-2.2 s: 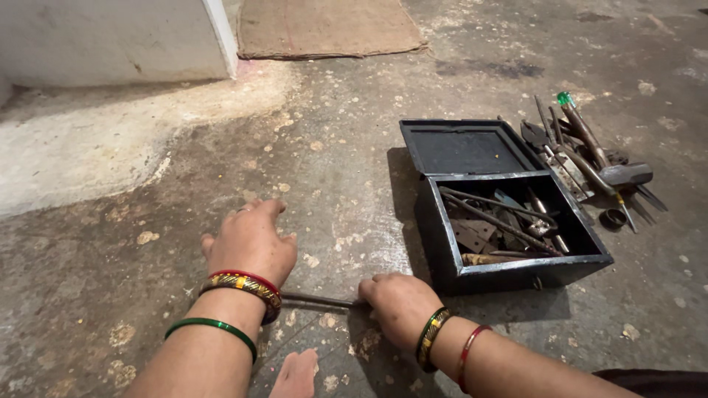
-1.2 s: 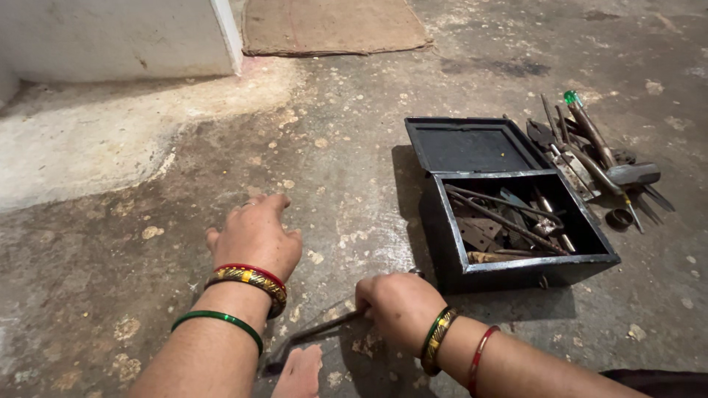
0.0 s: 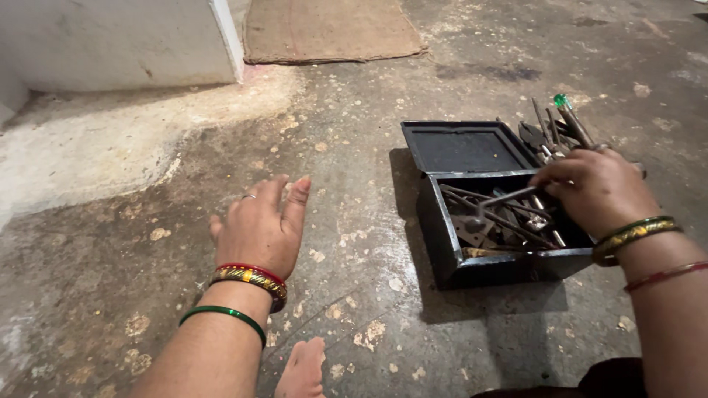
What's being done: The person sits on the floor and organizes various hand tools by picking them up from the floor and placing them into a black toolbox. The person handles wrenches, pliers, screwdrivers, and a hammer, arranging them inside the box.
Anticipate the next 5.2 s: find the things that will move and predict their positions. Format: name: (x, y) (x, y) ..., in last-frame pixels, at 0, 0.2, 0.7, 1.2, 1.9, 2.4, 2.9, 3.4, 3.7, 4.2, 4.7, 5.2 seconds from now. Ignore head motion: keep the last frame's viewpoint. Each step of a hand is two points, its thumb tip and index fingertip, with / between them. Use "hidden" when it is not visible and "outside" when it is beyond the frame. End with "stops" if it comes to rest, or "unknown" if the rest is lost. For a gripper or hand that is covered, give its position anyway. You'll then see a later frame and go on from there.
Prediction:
bent metal socket wrench: (520, 192) (513, 206) (493, 213) (500, 220) (442, 226) (396, 231) stops
black toolbox with hinged lid: (500, 214) (500, 214) (500, 214) (500, 214) (500, 214) (500, 214) (498, 215) (481, 217) (455, 213) (380, 228) (369, 228) (366, 228)
left hand: (305, 185)/(285, 181) (306, 185)/(283, 182) (310, 192)/(287, 188) (310, 195)/(287, 190) (311, 200)/(290, 192) (309, 202)/(285, 195) (314, 220)/(293, 192) (327, 223)/(305, 190) (333, 222)/(307, 192) (337, 222)/(296, 206) (314, 249)/(281, 208) (306, 244)/(277, 209)
right hand: (544, 184)/(536, 185) (538, 198)/(527, 195) (508, 209)/(494, 205) (508, 211)/(502, 200) (462, 259)/(463, 227) (482, 226)/(489, 199) (547, 215)/(568, 218) (550, 214)/(568, 221) (524, 209)/(538, 214) (447, 220)/(461, 222) (436, 220)/(448, 220) (423, 217)/(442, 217)

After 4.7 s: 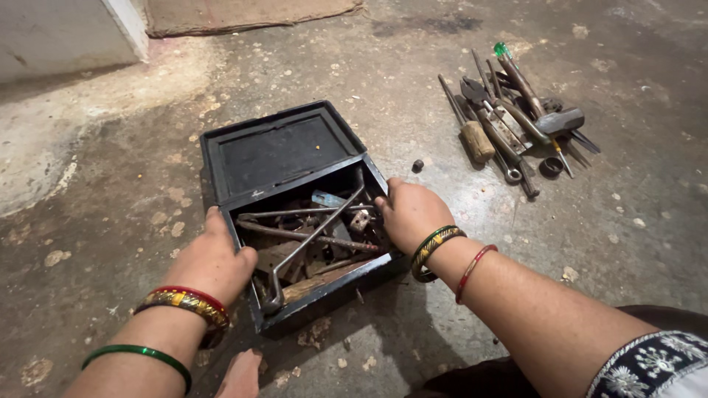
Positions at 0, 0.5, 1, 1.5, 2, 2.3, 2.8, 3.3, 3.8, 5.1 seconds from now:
dark metal ring: (550, 167) (550, 167) (550, 167) (553, 169) (556, 171) (562, 170) hidden hidden hidden (366, 228)
left hand: (246, 252)/(204, 209) (236, 248)/(199, 212) (261, 220)/(222, 162) (295, 197)/(263, 159) (274, 204)/(242, 168) (256, 206)/(208, 172) (250, 225)/(216, 192) (257, 232)/(221, 190) (263, 236)/(221, 188) (283, 237)/(236, 182)
right hand: (379, 201)/(393, 200) (364, 201)/(386, 197) (377, 197)/(383, 160) (521, 161)/(518, 132) (558, 186)/(549, 170) (567, 185)/(566, 173) (563, 147)/(560, 134) (358, 217)/(347, 224) (367, 237)/(357, 227) (423, 181)/(416, 173)

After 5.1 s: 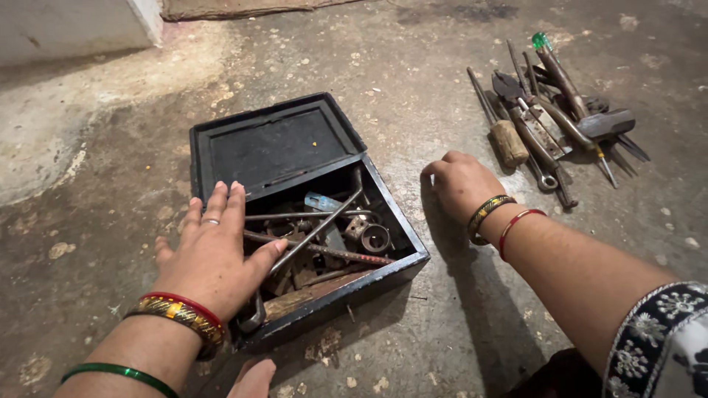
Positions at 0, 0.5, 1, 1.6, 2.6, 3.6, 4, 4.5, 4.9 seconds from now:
small dark metal nut: (433, 179) (459, 176) hidden hidden hidden hidden hidden hidden hidden
left hand: (283, 246)/(235, 182) (280, 245)/(235, 182) (281, 247)/(234, 185) (279, 247)/(234, 182) (272, 236)/(231, 187) (275, 239)/(233, 192) stops
right hand: (439, 186)/(431, 177) (458, 183)/(449, 176) (354, 240)/(344, 242) (346, 252)/(323, 249) (381, 224)/(351, 198) (566, 183)/(567, 161) (528, 187)/(562, 170) (535, 185)/(554, 176) (539, 199)/(553, 186)

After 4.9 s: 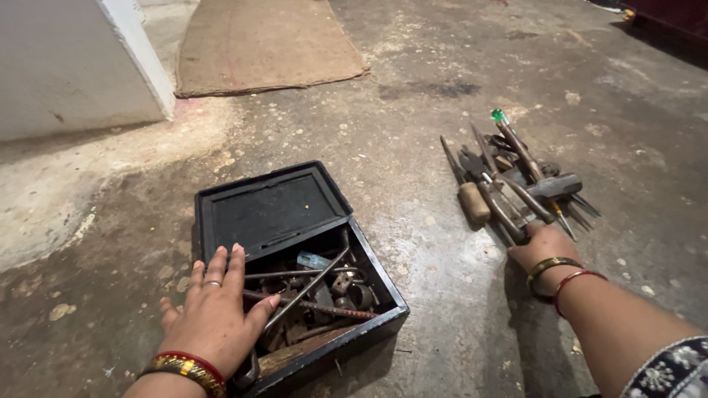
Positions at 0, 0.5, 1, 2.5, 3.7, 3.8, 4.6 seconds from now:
rusty silver hinge: (510, 203) (481, 227) (468, 240) (470, 230) (307, 266) (307, 266) (301, 263)
bunch of pliers, spanner, rods and wooden-handled file: (496, 199) (462, 221) (449, 233) stops
right hand: (513, 250)/(524, 237) (511, 270)/(501, 255) (499, 286)/(493, 266) (488, 235)/(492, 227) (331, 251)/(329, 245) (331, 250)/(327, 244) (343, 286)/(317, 255)

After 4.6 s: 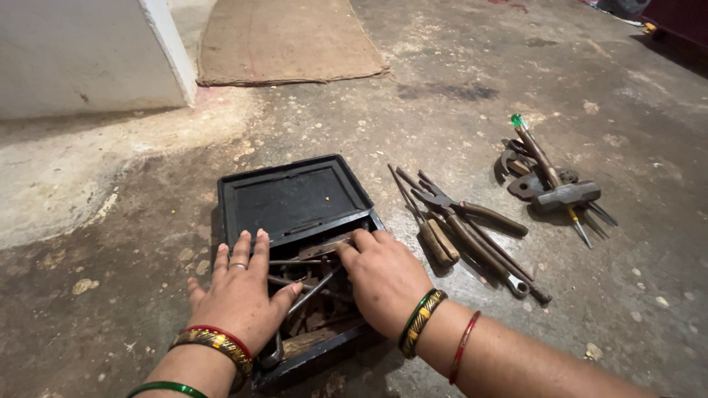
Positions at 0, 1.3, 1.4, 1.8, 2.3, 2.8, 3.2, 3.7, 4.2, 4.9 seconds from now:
left hand: (298, 289)/(257, 234) (297, 290)/(258, 235) (297, 290)/(259, 236) (297, 292)/(259, 236) (297, 291)/(260, 235) (306, 288)/(246, 239) (320, 316)/(253, 238) (289, 268)/(238, 235) (320, 286)/(266, 245) (285, 279)/(233, 244)
right hand: (363, 274)/(339, 243) (314, 299)/(314, 251) (313, 299)/(317, 255) (313, 293)/(317, 250) (321, 286)/(325, 250) (326, 297)/(331, 255) (344, 297)/(342, 259) (501, 237)/(499, 198) (470, 282)/(465, 242) (469, 261)/(465, 229)

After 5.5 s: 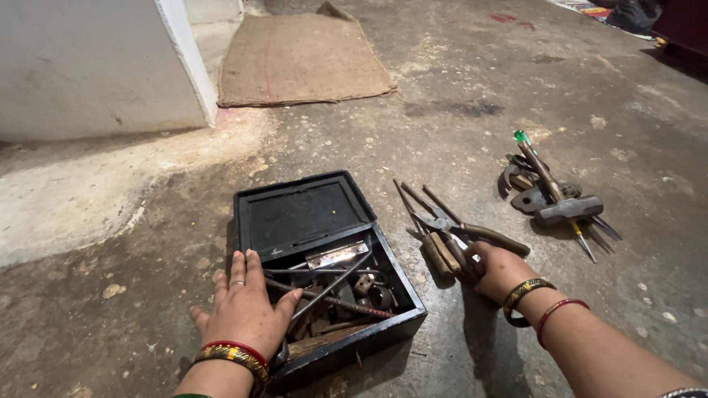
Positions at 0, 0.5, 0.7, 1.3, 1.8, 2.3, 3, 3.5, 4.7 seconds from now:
bunch of sledge hammer, green screwdriver and metal plate: (559, 198) (559, 198) (559, 198) (570, 197) (559, 201) (540, 208) (502, 256) stops
left hand: (298, 292)/(251, 256) (297, 282)/(256, 246) (304, 283)/(262, 248) (305, 290)/(263, 254) (285, 300)/(252, 261) (295, 289)/(255, 244) (302, 286)/(260, 247) (304, 285)/(262, 247) (308, 283)/(265, 247)
right hand: (480, 285)/(468, 255) (507, 283)/(497, 275) (532, 243)/(530, 228) (580, 200)/(592, 221) (563, 208)/(582, 221) (543, 213)/(546, 218) (517, 266)/(524, 273) (513, 240)/(530, 240) (475, 205)/(466, 186)

